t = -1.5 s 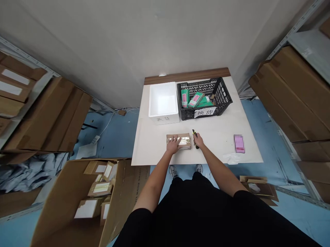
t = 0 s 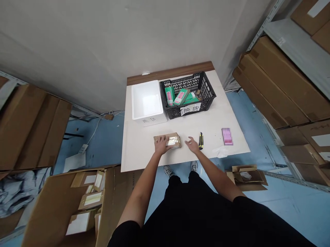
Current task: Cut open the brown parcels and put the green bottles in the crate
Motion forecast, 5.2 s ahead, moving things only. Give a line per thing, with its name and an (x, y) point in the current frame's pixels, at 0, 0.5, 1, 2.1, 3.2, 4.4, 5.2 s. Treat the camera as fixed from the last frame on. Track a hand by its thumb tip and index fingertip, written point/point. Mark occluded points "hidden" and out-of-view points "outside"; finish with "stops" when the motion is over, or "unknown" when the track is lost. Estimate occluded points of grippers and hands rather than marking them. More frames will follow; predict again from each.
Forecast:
brown taped cardboard parcel: (168, 142) (164, 143) (161, 145) (163, 147) (164, 148) (160, 141) (160, 141)
left hand: (170, 144)/(168, 136) (159, 144)/(155, 140) (151, 142)/(153, 147) (156, 163)/(157, 147) (159, 162)/(158, 153) (149, 153)/(150, 150) (150, 154)/(151, 148)
right hand: (187, 140)/(189, 137) (168, 138)/(172, 134) (165, 137)/(169, 134) unknown

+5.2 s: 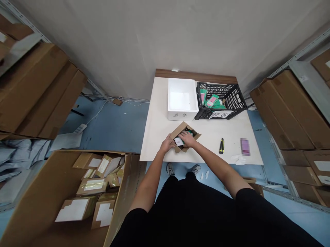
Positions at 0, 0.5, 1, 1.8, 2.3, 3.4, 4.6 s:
brown taped cardboard parcel: (184, 137) (180, 137) (178, 136) (176, 134) stops
green product box with white top: (183, 139) (187, 134) (205, 131) (205, 137) stops
right hand: (184, 145)/(177, 138) (190, 140)/(187, 130) (209, 135)/(211, 126) (205, 142)/(204, 133) stops

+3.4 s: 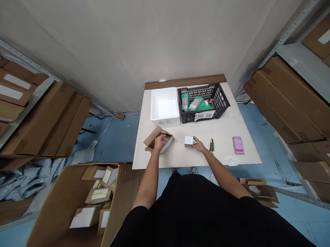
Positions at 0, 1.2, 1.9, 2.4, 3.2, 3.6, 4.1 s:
pale green bottle: hidden hidden hidden hidden (186, 140) (185, 141) (190, 129)
left hand: (167, 141)/(167, 137) (179, 140)/(180, 139) (189, 143)/(186, 135) (183, 135)/(180, 129) (184, 144)/(184, 135) (184, 147)/(185, 135) (185, 147)/(183, 135)
right hand: (191, 146)/(191, 137) (190, 147)/(191, 137) (190, 151)/(189, 143) (189, 149)/(188, 140) (191, 140)/(189, 135) (183, 143)/(185, 139) (190, 126)/(195, 122)

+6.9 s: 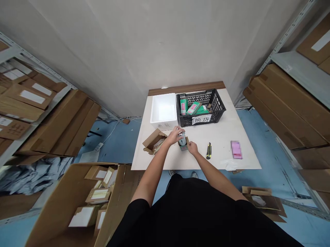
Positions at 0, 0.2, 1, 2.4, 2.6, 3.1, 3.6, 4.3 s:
green product box with white top: (184, 145) (184, 145) (182, 144) (183, 142) (184, 137) (188, 106) stops
left hand: (183, 138)/(185, 132) (184, 141)/(186, 135) (180, 142)/(179, 138) (182, 144)/(180, 137) (181, 138)/(179, 132) (183, 107)/(181, 101) (174, 104)/(173, 99) (152, 145)/(152, 139)
right hand: (187, 145)/(186, 145) (188, 144)/(188, 146) (185, 146)/(184, 142) (185, 141)/(186, 137) (184, 136)/(186, 132) (187, 104)/(190, 102) (186, 104)/(188, 100) (155, 137)/(153, 132)

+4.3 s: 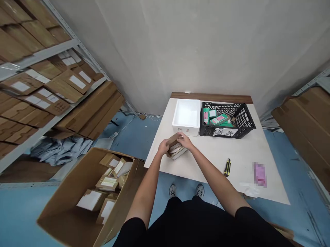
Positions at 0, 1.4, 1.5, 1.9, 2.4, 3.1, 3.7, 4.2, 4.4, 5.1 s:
brown taped cardboard parcel: (175, 146) (198, 168) (204, 174) (240, 205) outside hidden hidden hidden hidden hidden
left hand: (171, 146)/(171, 141) (190, 182)/(191, 180) (196, 189)/(198, 187) (232, 224)/(232, 221) outside (281, 231)/(292, 228) (172, 170)/(172, 161) (94, 199)/(92, 191) (89, 200)/(86, 194) (115, 197)/(114, 194)
right hand: (177, 140)/(175, 134) (199, 186)/(197, 184) (207, 194)/(203, 192) (247, 238)/(242, 233) outside (292, 246)/(300, 238) (184, 169)/(183, 159) (109, 187)/(103, 179) (104, 183)/(99, 177) (117, 192)/(114, 189)

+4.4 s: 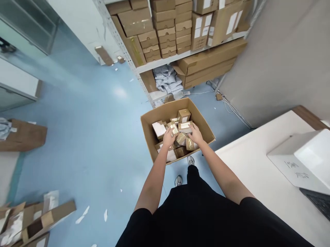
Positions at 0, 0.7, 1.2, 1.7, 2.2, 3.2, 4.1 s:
yellow and black utility knife: outside outside outside outside outside outside (301, 237)
brown parcel with shiny yellowish tape: hidden (173, 140) (170, 144) (167, 144) (191, 133) (278, 192) (277, 191)
left hand: (174, 134)/(174, 128) (171, 140)/(171, 137) (170, 145)/(169, 141) (167, 148)/(165, 143) (190, 136)/(190, 130) (265, 192)/(277, 180) (264, 194)/(270, 174)
right hand: (188, 133)/(188, 125) (176, 140)/(174, 134) (171, 141)/(172, 138) (172, 144)/(169, 142) (198, 135)/(196, 129) (280, 207)/(289, 200) (295, 231)/(300, 228)

